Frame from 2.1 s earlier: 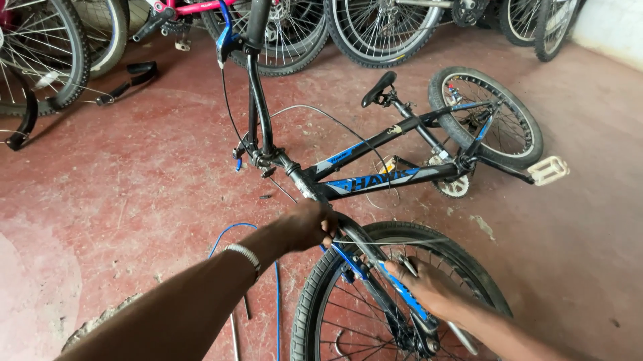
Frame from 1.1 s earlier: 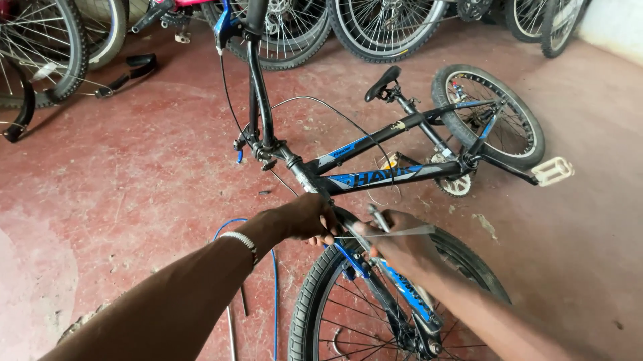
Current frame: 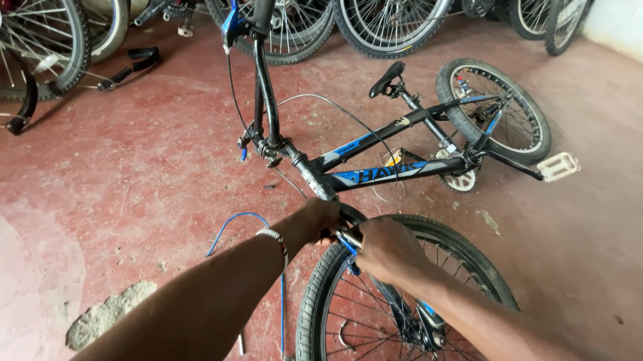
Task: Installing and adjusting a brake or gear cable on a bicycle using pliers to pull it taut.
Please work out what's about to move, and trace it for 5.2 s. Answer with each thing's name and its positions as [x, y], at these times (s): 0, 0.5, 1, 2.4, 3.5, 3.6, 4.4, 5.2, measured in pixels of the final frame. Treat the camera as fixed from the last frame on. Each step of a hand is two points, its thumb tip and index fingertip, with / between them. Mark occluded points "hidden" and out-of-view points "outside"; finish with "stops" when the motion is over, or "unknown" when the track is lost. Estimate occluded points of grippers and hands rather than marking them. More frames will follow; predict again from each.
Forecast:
metal pliers: [351, 239] [356, 226] [349, 233] [405, 237] [380, 250] [380, 251] [382, 250] [391, 243]
left hand: [340, 224]/[339, 223] [342, 232]/[347, 231] [343, 222]/[344, 226] [366, 256]/[368, 250] [367, 256]/[365, 247] [366, 256]/[364, 247] [367, 256]/[365, 247] [372, 257]/[373, 248]
right hand: [350, 247]/[363, 253] [362, 240]/[362, 248] [354, 244]/[362, 251] [414, 250]/[411, 241] [402, 242]/[394, 234] [402, 242]/[394, 233] [401, 236]/[391, 232] [409, 239]/[416, 244]

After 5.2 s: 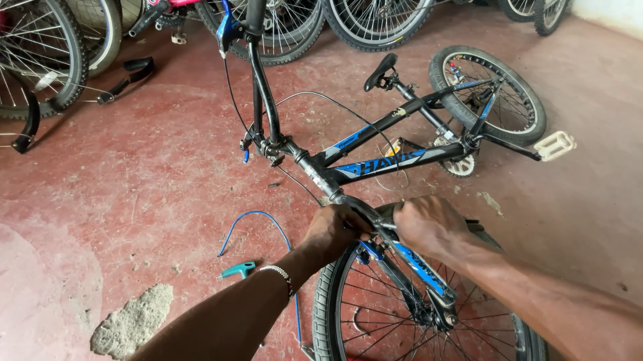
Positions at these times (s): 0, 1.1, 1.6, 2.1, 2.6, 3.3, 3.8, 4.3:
metal pliers: [394, 227] [396, 209] [396, 207] [392, 199] [392, 208] hidden hidden hidden
teal T-handle wrench: [239, 270] [239, 270] [239, 270] [239, 270] [239, 270] hidden hidden [312, 158]
left hand: [376, 240]/[376, 232] [373, 243]/[374, 238] [370, 256]/[383, 257] [323, 207]/[319, 206] [307, 190]/[311, 213] [275, 214]/[270, 228] [266, 261]/[256, 256] [317, 156]/[305, 167]
right hand: [411, 221]/[418, 226] [387, 219]/[400, 225] [400, 216]/[405, 201] [408, 199]/[391, 187] [407, 204]/[388, 204] [371, 202]/[370, 219] [370, 193]/[376, 198] [328, 186]/[322, 190]

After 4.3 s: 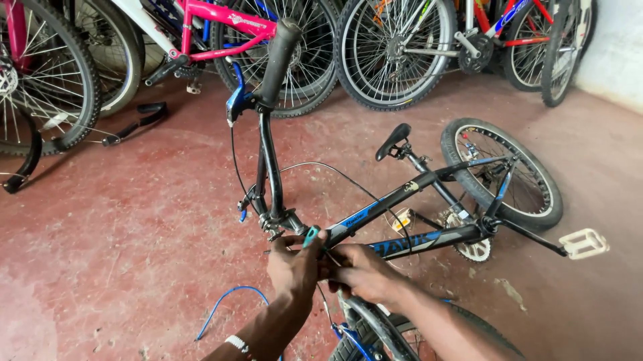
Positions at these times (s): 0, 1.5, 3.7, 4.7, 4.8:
black brake cable housing: [352, 182] [352, 158] hidden [373, 122] [364, 128]
teal T-handle wrench: [311, 237] [441, 264] stops
left hand: [317, 235]/[304, 243] [306, 199]/[303, 204] [248, 212]/[249, 213] [250, 204]/[251, 198] [248, 206]/[246, 198]
right hand: [328, 271]/[321, 274] [404, 187]/[392, 183] unknown

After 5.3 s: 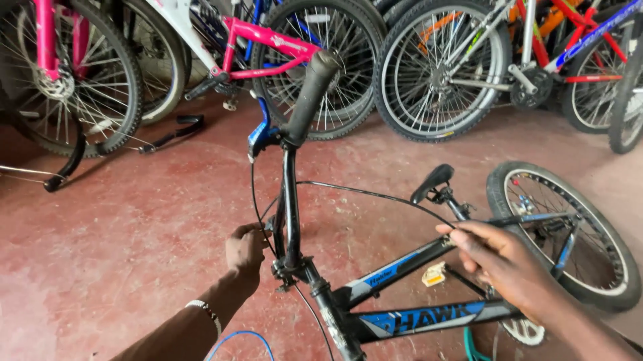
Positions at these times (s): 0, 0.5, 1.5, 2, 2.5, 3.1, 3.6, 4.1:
black brake cable housing: [362, 192] [338, 149] [185, 264] [176, 274] [180, 280] [253, 271] [231, 312] [230, 337]
left hand: [256, 232]/[264, 228] [243, 149]/[264, 164] [144, 271]/[150, 280] [208, 314]/[202, 322] [216, 335]/[210, 341] [326, 337]/[321, 351] [368, 336]/[349, 357] [354, 319]/[342, 329]
right hand: [457, 239]/[436, 231] [421, 187]/[414, 177] [357, 222]/[350, 211] unknown

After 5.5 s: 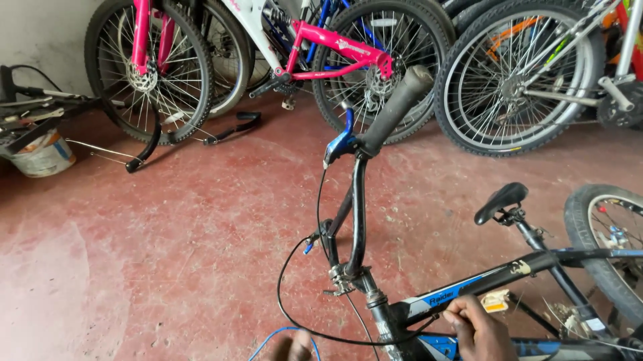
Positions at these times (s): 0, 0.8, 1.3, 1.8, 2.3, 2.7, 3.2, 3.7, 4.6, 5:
black brake cable housing: [299, 328] [370, 338] [315, 303] [321, 318] [311, 326] [303, 316] [310, 319] [296, 332] [349, 302] [392, 322]
left hand: [301, 334]/[305, 343] [342, 282]/[350, 294] [288, 291]/[301, 295] [295, 291]/[317, 308] [393, 346]/[392, 353] [385, 338]/[376, 349] [326, 310]/[350, 323] [259, 274]/[278, 288] [342, 281]/[363, 291] [364, 290]/[394, 299]
right hand: [457, 321]/[452, 316] [457, 314]/[454, 306] [460, 317]/[456, 309] [457, 316]/[458, 314] [453, 317]/[454, 309] [453, 315]/[454, 316] [450, 313]/[453, 312] [437, 317]/[437, 318] [355, 327]/[362, 303] [427, 359]/[422, 331]

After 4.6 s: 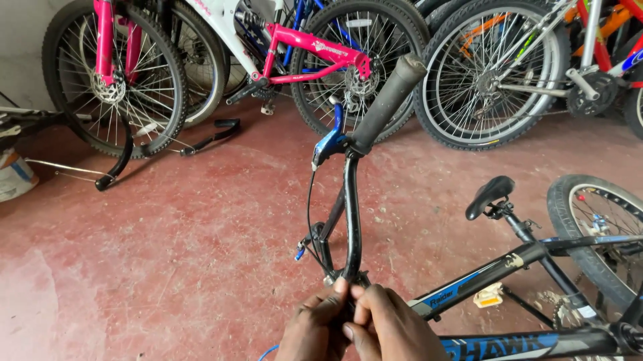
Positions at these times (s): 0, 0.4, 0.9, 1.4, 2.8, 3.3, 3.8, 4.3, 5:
black brake cable housing: [347, 306] [393, 325] outside outside outside outside outside outside outside
left hand: [339, 284]/[361, 294] [362, 295]/[393, 302] outside outside unknown
right hand: [355, 331]/[360, 306] [430, 360]/[423, 331] outside unknown

